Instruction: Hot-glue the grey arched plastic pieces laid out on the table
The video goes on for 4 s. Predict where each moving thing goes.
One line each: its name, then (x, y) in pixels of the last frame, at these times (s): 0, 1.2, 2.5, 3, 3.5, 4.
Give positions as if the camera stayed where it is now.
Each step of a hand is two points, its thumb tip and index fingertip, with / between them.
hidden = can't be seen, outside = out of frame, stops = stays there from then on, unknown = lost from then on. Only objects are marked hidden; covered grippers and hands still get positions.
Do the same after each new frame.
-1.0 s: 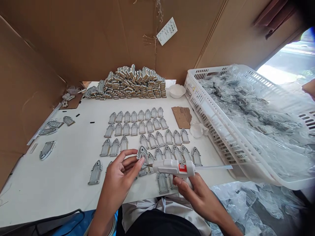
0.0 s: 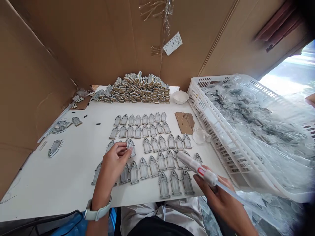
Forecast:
white hot glue gun with red trigger: (199, 170) (176, 145) (145, 147) (140, 154) (143, 159) (158, 154)
grey arched plastic piece: (131, 147) (127, 150) (127, 155) stops
left hand: (133, 147)/(128, 147) (126, 162)/(130, 154) (125, 167)/(130, 158) (126, 169)/(130, 158) (124, 168)/(130, 158) (123, 167)/(130, 158)
right hand: (195, 179)/(192, 177) (173, 165)/(184, 181) (141, 153)/(160, 163) (138, 162)/(148, 165) (146, 168)/(143, 155) (151, 166)/(170, 177)

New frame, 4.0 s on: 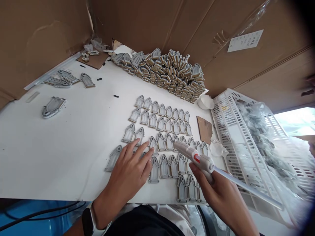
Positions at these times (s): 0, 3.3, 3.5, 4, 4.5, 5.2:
white hot glue gun with red trigger: (195, 157) (248, 165) (201, 155) (180, 151) stops
left hand: (148, 159)/(154, 149) (73, 156)/(64, 178) (129, 158)/(129, 158) (142, 153)/(153, 149) stops
right hand: (191, 169)/(206, 186) (236, 178)/(219, 172) (205, 164)/(206, 181) (181, 156)/(191, 174) (181, 156)/(189, 173) (181, 157)/(194, 175)

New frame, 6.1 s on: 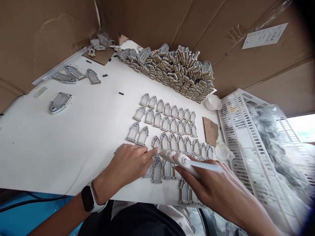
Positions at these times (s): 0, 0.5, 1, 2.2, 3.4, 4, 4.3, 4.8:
white hot glue gun with red trigger: (176, 159) (184, 171) (187, 163) (171, 145) (183, 159) (182, 150) (181, 150) (177, 151)
grey arched plastic piece: (143, 136) (143, 136) (142, 135) (149, 145) stops
left hand: (148, 155)/(156, 150) (148, 156)/(156, 150) (137, 149)/(145, 140) (138, 156)/(148, 148) (140, 153)/(148, 148) stops
right hand: (181, 170)/(181, 167) (195, 182)/(188, 163) (192, 179)/(185, 166) (170, 152)/(181, 169) (184, 172)/(184, 170) (180, 157)/(186, 174) (179, 158)/(183, 175) (176, 158)/(183, 174)

